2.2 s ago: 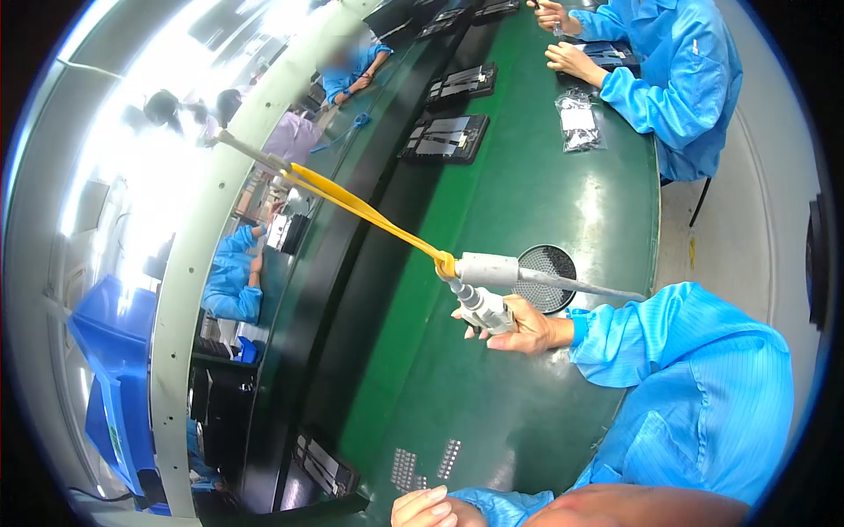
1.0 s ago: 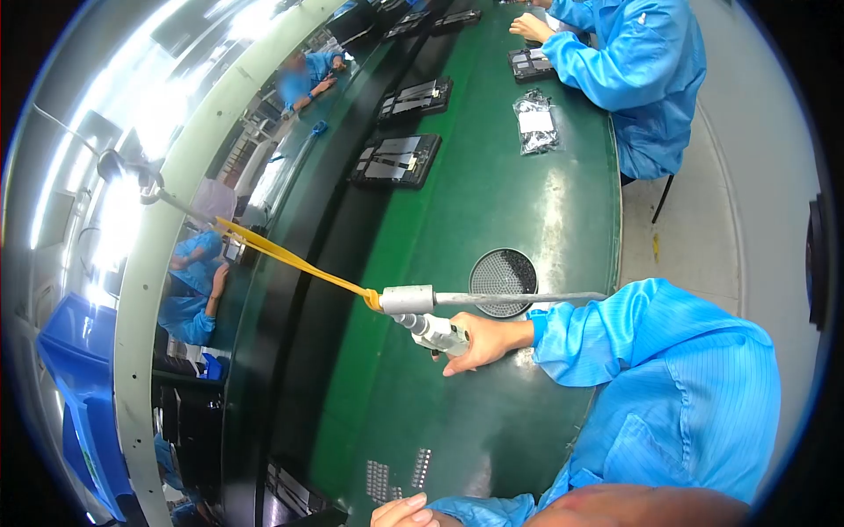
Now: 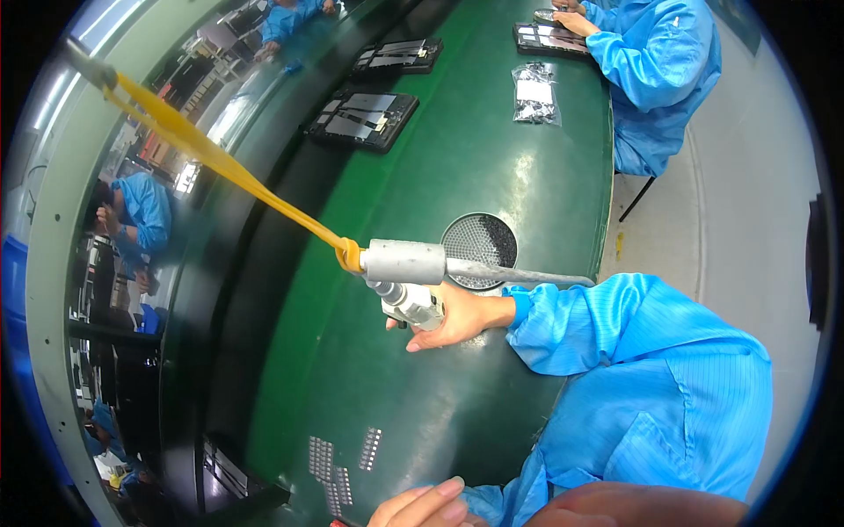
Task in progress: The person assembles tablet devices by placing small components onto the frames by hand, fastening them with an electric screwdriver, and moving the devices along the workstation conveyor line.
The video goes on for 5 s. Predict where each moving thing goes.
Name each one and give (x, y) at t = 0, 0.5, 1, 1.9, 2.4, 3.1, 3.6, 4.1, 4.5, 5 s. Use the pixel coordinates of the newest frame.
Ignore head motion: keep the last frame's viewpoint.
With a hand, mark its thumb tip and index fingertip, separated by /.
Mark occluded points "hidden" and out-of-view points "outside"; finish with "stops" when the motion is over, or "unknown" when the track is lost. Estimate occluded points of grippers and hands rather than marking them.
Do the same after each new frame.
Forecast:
white electric screwdriver: (413, 304) (413, 301) (411, 300) (418, 294) (420, 294) (434, 283) (443, 309) (451, 286) (458, 272) (451, 250)
left hand: outside/(465, 510) (450, 510)/(446, 489) (460, 520)/(448, 506) (476, 505)/(467, 494) (483, 501)/(466, 490) (532, 386)/(524, 401) (527, 384)/(520, 390) (528, 377)/(523, 377) (529, 365)/(524, 366) (525, 356)/(520, 356)
right hand: (409, 348)/(392, 325) (409, 350)/(391, 325) (411, 347)/(392, 323) (421, 343)/(399, 318) (420, 340)/(400, 315) (410, 339)/(388, 311) (420, 340)/(400, 320) (426, 325)/(409, 305) (430, 312)/(416, 293) (422, 292)/(405, 271)

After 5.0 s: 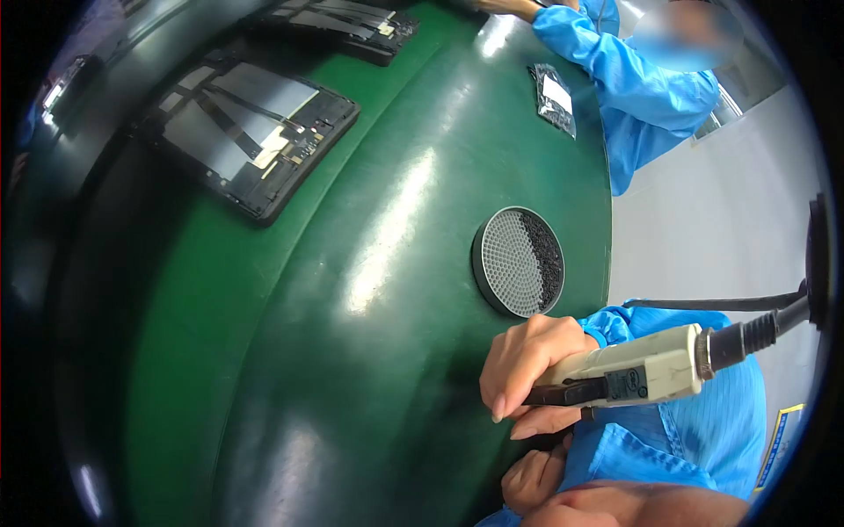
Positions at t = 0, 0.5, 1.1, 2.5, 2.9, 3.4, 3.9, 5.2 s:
white electric screwdriver: (620, 373) (624, 329) (633, 301) (589, 253) (553, 209) (562, 239) (591, 238) (655, 136)
open black tablet frame: (247, 134) (247, 134) (247, 134) (247, 134) (247, 134) (247, 134) (247, 135) (475, 418)
left hand: (559, 436)/(556, 439) (574, 437)/(570, 442) (577, 423)/(575, 429) (579, 412)/(576, 423) (607, 400)/(604, 422) (501, 356)/(491, 343) (255, 245)/(225, 156) (540, 477)/(540, 465)
right hand: (515, 428)/(496, 405) (519, 398)/(504, 367) (537, 372)/(520, 329) (505, 321)/(482, 271) (560, 277)/(535, 227) (578, 297)/(560, 252) (604, 284)/(586, 256) (646, 192)/(631, 159)

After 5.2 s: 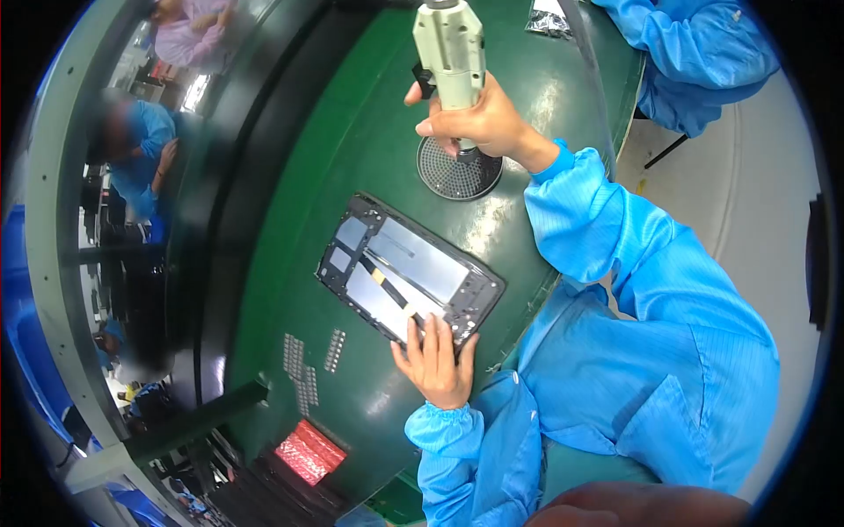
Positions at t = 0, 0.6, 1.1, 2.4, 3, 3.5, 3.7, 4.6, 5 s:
white electric screwdriver: (452, 63) (403, 114) (400, 137) (354, 429) (355, 422) (350, 423) (350, 422) (362, 456) (363, 458)
open black tablet frame: (410, 277) (410, 274) (408, 281) (393, 381) stops
short strip of small components: (335, 350) (335, 350) (335, 350) (359, 422) (351, 427) stops
left hand: (463, 338)/(441, 320) (471, 331)/(454, 317) (471, 336)/(454, 323) (360, 442)/(352, 442) (350, 453)/(344, 452) (373, 445)/(366, 440) (376, 438)/(370, 435) (401, 434)/(397, 431) (399, 434)/(390, 432)
right hand: (423, 127)/(413, 106) (391, 169)/(371, 143) (390, 191)/(376, 169) (372, 453)/(352, 445) (373, 448)/(354, 439) (373, 445)/(353, 437) (374, 445)/(358, 437) (378, 473)/(360, 468) (380, 477)/(361, 468)

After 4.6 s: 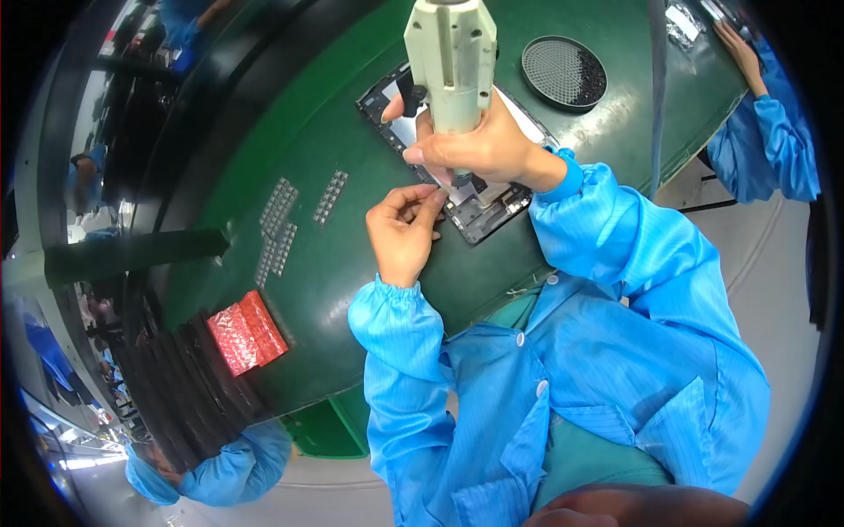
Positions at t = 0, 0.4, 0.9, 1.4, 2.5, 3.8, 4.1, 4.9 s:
white electric screwdriver: (452, 72) (418, 107) (404, 132) (478, 33) outside (427, 93) (385, 121) (436, 78)
open black tablet frame: (460, 153) (466, 151) (468, 139) (453, 152) (462, 141) (464, 111) (466, 116) (307, 89)
left hand: (442, 194)/(435, 191) (434, 197)/(422, 186) (425, 195)/(423, 183) (441, 193)/(422, 187) (475, 209)/(458, 201) (515, 204)/(522, 180) (518, 222)/(521, 193) (349, 104)/(345, 89)
right hand: (412, 156)/(391, 121) (389, 190)/(371, 149) (391, 201)/(366, 165) (428, 119)/(417, 66) outside (392, 169)/(370, 123) (380, 179)/(372, 152) (456, 126)/(431, 89)

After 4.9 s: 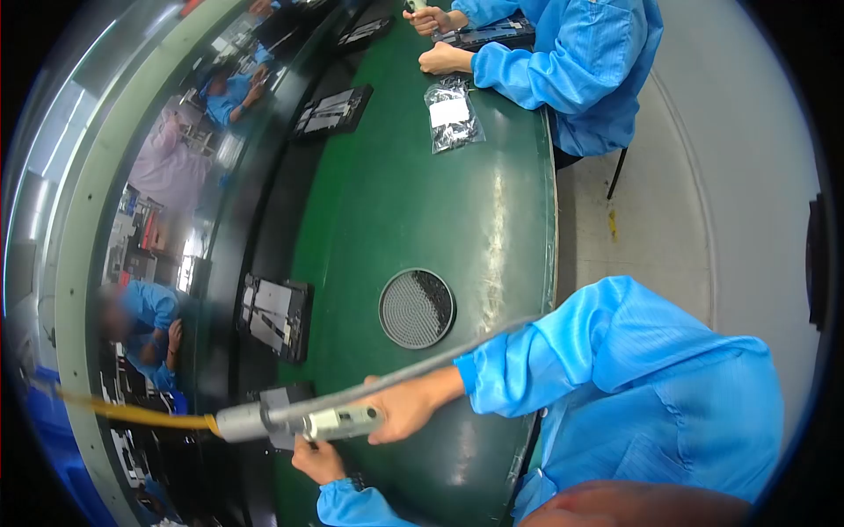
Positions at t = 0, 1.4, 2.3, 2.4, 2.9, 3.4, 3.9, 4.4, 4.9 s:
white electric screwdriver: (343, 423) (332, 381) (337, 290) (355, 232) (357, 252) (343, 297) (341, 304) stops
open black tablet frame: (287, 414) hidden (265, 473) stops
open black tablet frame: (274, 316) (311, 363) (392, 416) (388, 412) (388, 412) (396, 412) (402, 404) (395, 406) (385, 405)
round perforated screw tray: (417, 308) (417, 308) (417, 308) (417, 308) (418, 330) (424, 346) stops
left hand: (319, 432)/(309, 423) (375, 414)/(349, 402) (431, 372)/(400, 353) (436, 352)/(407, 331) (458, 337)/(447, 340) (454, 459)/(401, 448) (466, 445)/(428, 439) (457, 450)/(430, 440) (464, 409)/(444, 386)
right hand: (376, 441)/(347, 430) (367, 392)/(356, 374) (358, 307)/(341, 270) (359, 267)/(355, 235) (347, 302)/(348, 280) (342, 348)/(329, 328) (346, 352)/(334, 336) stops

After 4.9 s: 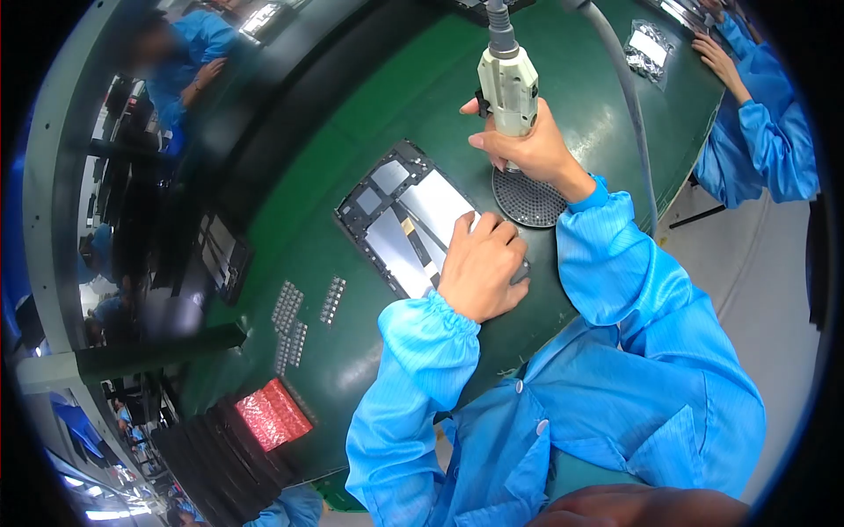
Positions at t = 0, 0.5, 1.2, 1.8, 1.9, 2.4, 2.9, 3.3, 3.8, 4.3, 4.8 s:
white electric screwdriver: (508, 92) (528, 91) (433, 205) (416, 222) (414, 227) (385, 254) (367, 263) (366, 266) (363, 298) (538, 109) (503, 112)
open black tablet frame: (425, 231) (424, 240) (424, 240) (424, 240) (418, 245) (425, 244) (425, 248) (426, 250) (426, 241) stops
short strip of small components: (332, 300) (332, 300) (356, 299) (345, 300) (345, 300) (345, 300) (345, 300) (345, 300) (345, 300) (357, 296) (351, 296)
left hand: (520, 282)/(519, 245) (359, 312)/(346, 306) (340, 315)/(333, 310) (397, 317)/(392, 308) (409, 311)/(406, 304) (409, 302)/(409, 296) (399, 299)/(397, 297) (401, 301)/(398, 298) (402, 299)/(398, 293) (357, 315)/(339, 307) (348, 313)/(337, 305)
right hand: (475, 140)/(467, 117) (479, 137)/(473, 108) (383, 276)/(366, 231) (377, 295)/(357, 255) (377, 299)/(355, 259) (361, 321)/(344, 292) (355, 323)/(337, 294) (356, 326)/(336, 297) (353, 342)/(334, 318) (482, 157)/(483, 133) (467, 163)/(468, 144)

